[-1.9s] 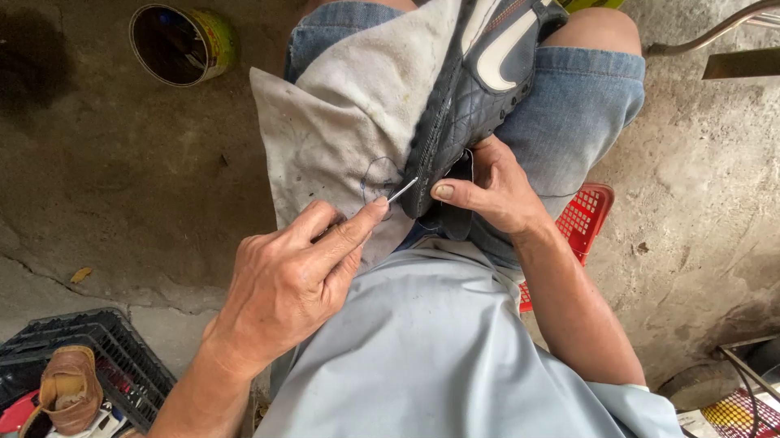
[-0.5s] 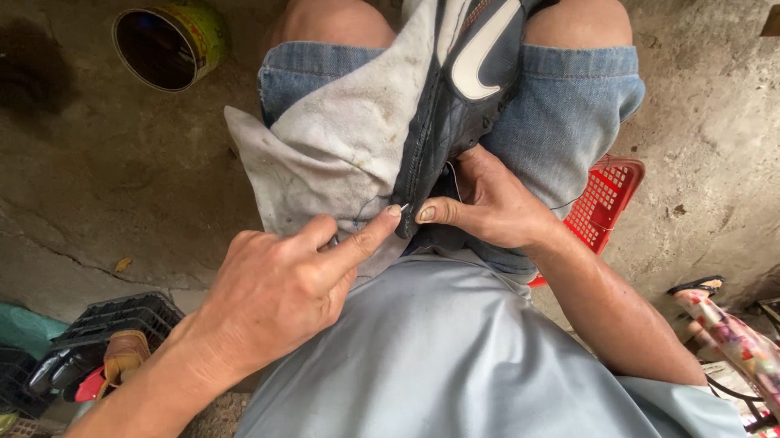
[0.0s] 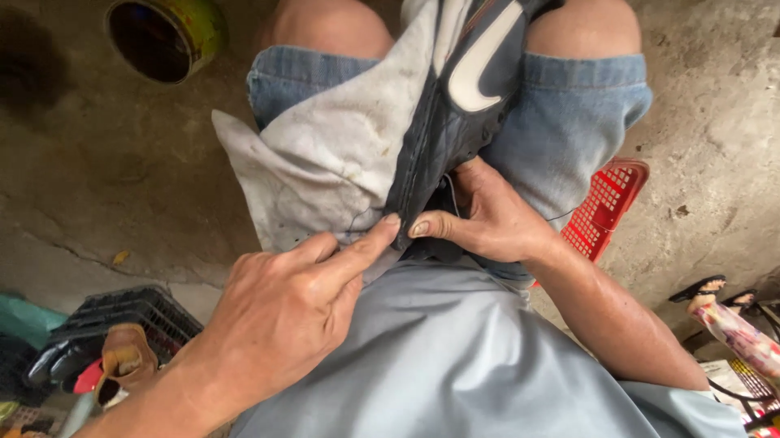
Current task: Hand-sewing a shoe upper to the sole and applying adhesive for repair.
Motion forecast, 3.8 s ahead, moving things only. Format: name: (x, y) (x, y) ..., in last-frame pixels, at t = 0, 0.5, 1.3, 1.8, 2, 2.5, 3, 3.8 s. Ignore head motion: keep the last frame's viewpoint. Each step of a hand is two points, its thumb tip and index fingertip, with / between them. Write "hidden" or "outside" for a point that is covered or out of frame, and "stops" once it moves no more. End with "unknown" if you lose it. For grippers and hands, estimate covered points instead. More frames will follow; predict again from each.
black soccer shoe with white swoosh: (463, 107) (465, 121) (446, 166) (450, 155) (445, 158) (447, 155) (452, 156) (444, 180)
metal stitching awl: (387, 231) (379, 240) (335, 250) (332, 237) (326, 244) (337, 242) (341, 237) (333, 244)
left hand: (351, 277)/(391, 221) (353, 274)/(373, 232) (346, 261)/(316, 269) (344, 250)/(300, 258) (311, 261)/(323, 239) (299, 255)/(336, 230) (302, 252)/(334, 234) (304, 258)/(335, 242)
right hand: (417, 222)/(411, 161) (424, 233)/(423, 190) (372, 247)/(397, 260) (376, 241)/(379, 245) (373, 254)/(375, 236) (371, 248)/(372, 234) (383, 249)/(398, 251) (512, 230)/(518, 226)

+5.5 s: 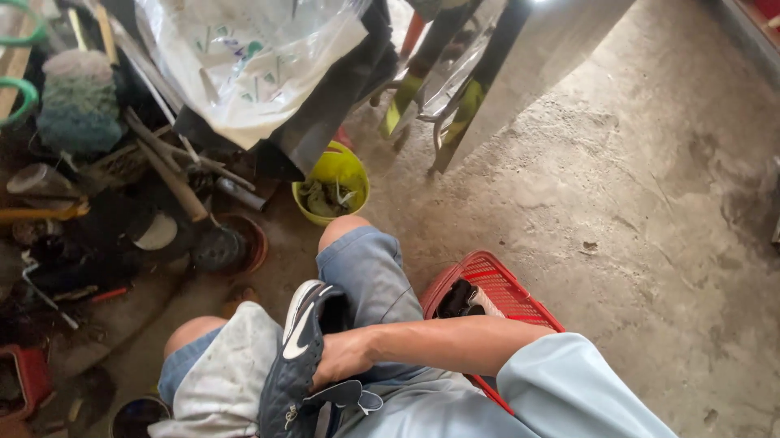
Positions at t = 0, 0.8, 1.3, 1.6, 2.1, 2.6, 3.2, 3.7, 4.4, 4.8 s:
black soccer shoe with white swoosh: (301, 359) (306, 353) (304, 355) (308, 358) (303, 364) (305, 358) (328, 346) (304, 359) (275, 367) (284, 350)
right hand: (306, 395)/(291, 395) (309, 399)/(296, 401) (324, 395)/(315, 391) (329, 394)/(315, 395) (323, 400)/(311, 400) (316, 399)/(308, 392) (343, 374)/(336, 373) (330, 353)/(319, 345) outside outside

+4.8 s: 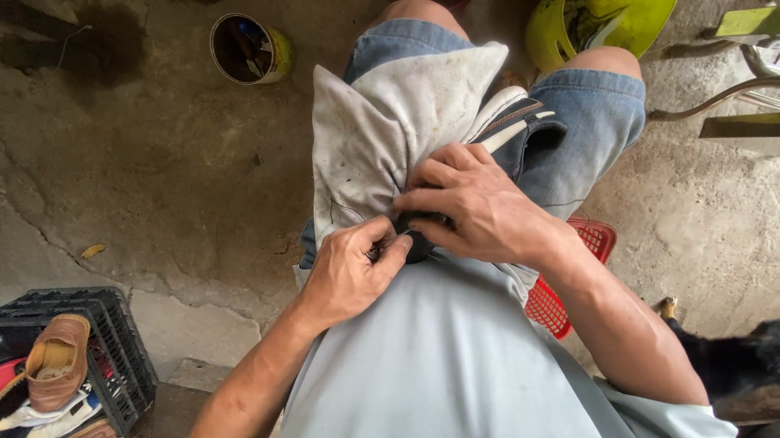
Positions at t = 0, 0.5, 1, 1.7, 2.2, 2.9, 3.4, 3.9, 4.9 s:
black soccer shoe with white swoosh: (494, 156) (494, 158) (492, 165) (473, 173) (473, 173) (473, 173) (485, 157) (475, 169) (475, 169)
metal stitching awl: (375, 251) (203, 332) (192, 309) (180, 282) (149, 230) (346, 244) (355, 284) (330, 242) (219, 266)
thin dark sewing thread: hidden (323, 259) (349, 317) (355, 235) (325, 215) (358, 204) (352, 206) (372, 215) (353, 228)
left hand: (405, 239)/(378, 256) (251, 310)/(248, 334) (283, 345)/(285, 360) (233, 249)/(221, 261) (205, 201)/(205, 212) (394, 242)/(397, 229) (378, 265)/(374, 268) (366, 218)/(353, 198) (270, 254)/(258, 272)
right hand: (411, 223)/(400, 215) (409, 223)/(402, 217) (401, 231)/(394, 222) (561, 184)/(547, 175) (524, 228)/(550, 252) (634, 146)/(634, 127) (405, 234)/(401, 207) (710, 176)/(692, 188) (507, 246)/(530, 249)

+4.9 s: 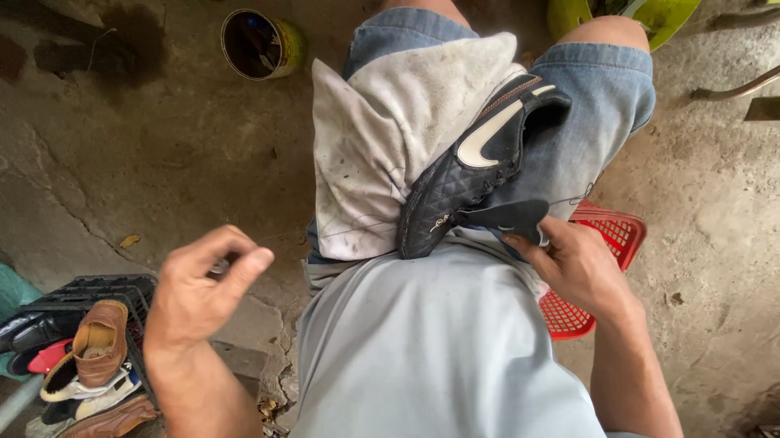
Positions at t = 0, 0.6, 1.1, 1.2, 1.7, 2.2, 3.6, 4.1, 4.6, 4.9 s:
black soccer shoe with white swoosh: (480, 165) (480, 165) (480, 165) (480, 165) (481, 157) (485, 158) (429, 146) (488, 180) (509, 169) (512, 176)
metal stitching awl: (219, 265) (214, 220) (327, 251) (351, 257) (384, 256) (390, 253) hidden hidden (396, 291) (404, 295)
thin dark sewing thread: (353, 226) (357, 213) (364, 229) (651, 160) (334, 208) (339, 208) hidden (387, 194) stops
left hand: (269, 254)/(258, 270) (248, 202)/(224, 228) (321, 221)/(326, 204) (368, 237)/(373, 204) (392, 235)/(398, 232) (399, 236)/(399, 235) (368, 210)/(345, 167) (426, 267)/(410, 222) (442, 270)/(438, 231) (444, 271)/(445, 234)
right hand: (516, 243)/(541, 246) (533, 232)/(538, 247) (734, 144)/(695, 144) (766, 132)/(730, 137) (694, 60)/(686, 90) (697, 48)/(690, 78) (466, 223)/(467, 179) (472, 251)/(454, 218) (473, 250)/(460, 218) (488, 249)/(467, 222)

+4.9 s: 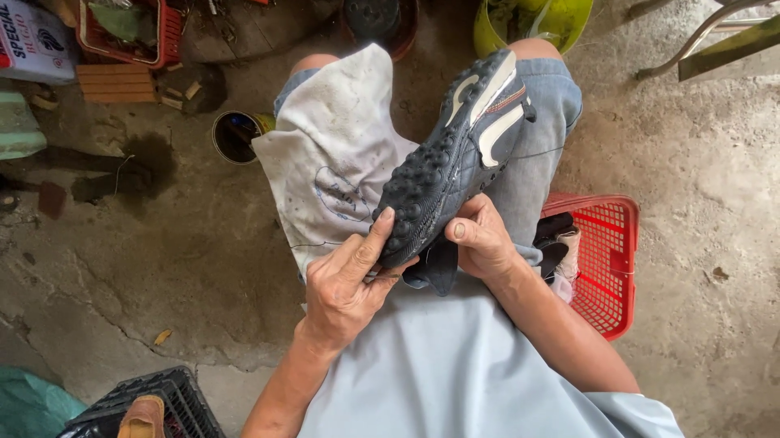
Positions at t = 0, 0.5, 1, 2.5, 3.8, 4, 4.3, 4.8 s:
black soccer shoe with white swoosh: (453, 164) (487, 174) (509, 176) (509, 172) (527, 175) (511, 178) stops
metal stitching awl: (369, 277) (378, 277) (392, 249) (394, 243) (405, 263) (398, 259) (396, 253) (392, 256)
left hand: (408, 255)/(390, 214) (429, 266)/(403, 209) (437, 236)/(426, 177) (434, 226)/(420, 179) (449, 250)/(440, 197) (447, 243)/(430, 186) (444, 233)/(428, 185) (438, 247)/(428, 198)
right hand: (442, 226)/(422, 211) (481, 213)/(451, 205) (501, 203)/(494, 229) (477, 204)/(465, 217) (551, 189)/(509, 169) (513, 200)/(487, 193) (492, 201)/(476, 224) (485, 222)/(483, 206)

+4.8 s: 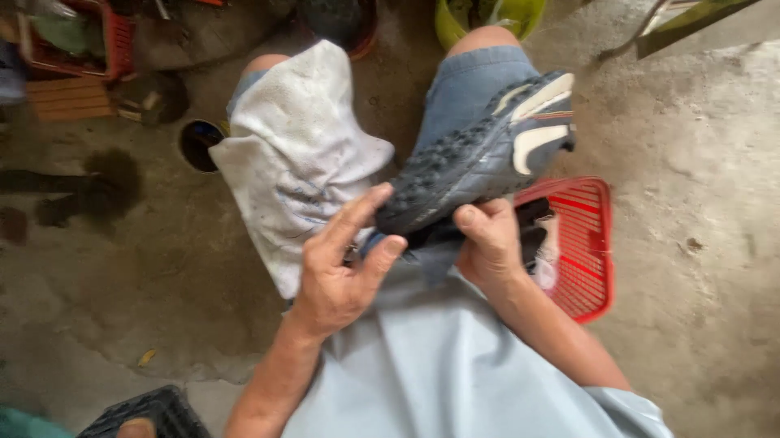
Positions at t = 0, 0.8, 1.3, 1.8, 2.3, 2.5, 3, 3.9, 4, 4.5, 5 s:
black soccer shoe with white swoosh: (478, 158) (366, 171) (420, 125) (403, 126) (397, 122) (395, 123) (391, 124) (386, 125) (387, 126) (385, 137) (369, 144)
metal stitching awl: (352, 254) (284, 278) (282, 267) (298, 259) (311, 249) (310, 253) (327, 256) (298, 267) (287, 253) (275, 256) (263, 259)
thin dark sewing thread: (305, 204) (305, 204) (305, 204) (305, 204) (305, 204) (305, 204) (305, 204) (305, 204) (325, 192) (320, 199) (258, 193)
left hand: (398, 240)/(383, 190) (343, 249)/(314, 210) (326, 236)/(313, 201) (332, 227)/(329, 212) (341, 219)/(341, 214) (344, 226)/(345, 235) (355, 229)/(334, 266) (340, 246)/(337, 262) (325, 234)/(330, 259) (315, 224)/(303, 240) (306, 234)/(294, 191)
right hand: (453, 209)/(450, 193) (386, 151)/(366, 166) (410, 174)/(394, 175) (381, 190)/(373, 181) (386, 186)/(374, 176) (379, 185)/(370, 158) (362, 185)/(381, 147) (370, 177)/(381, 133) (375, 175)/(379, 136) (372, 184)/(375, 166) (352, 213)/(344, 196)

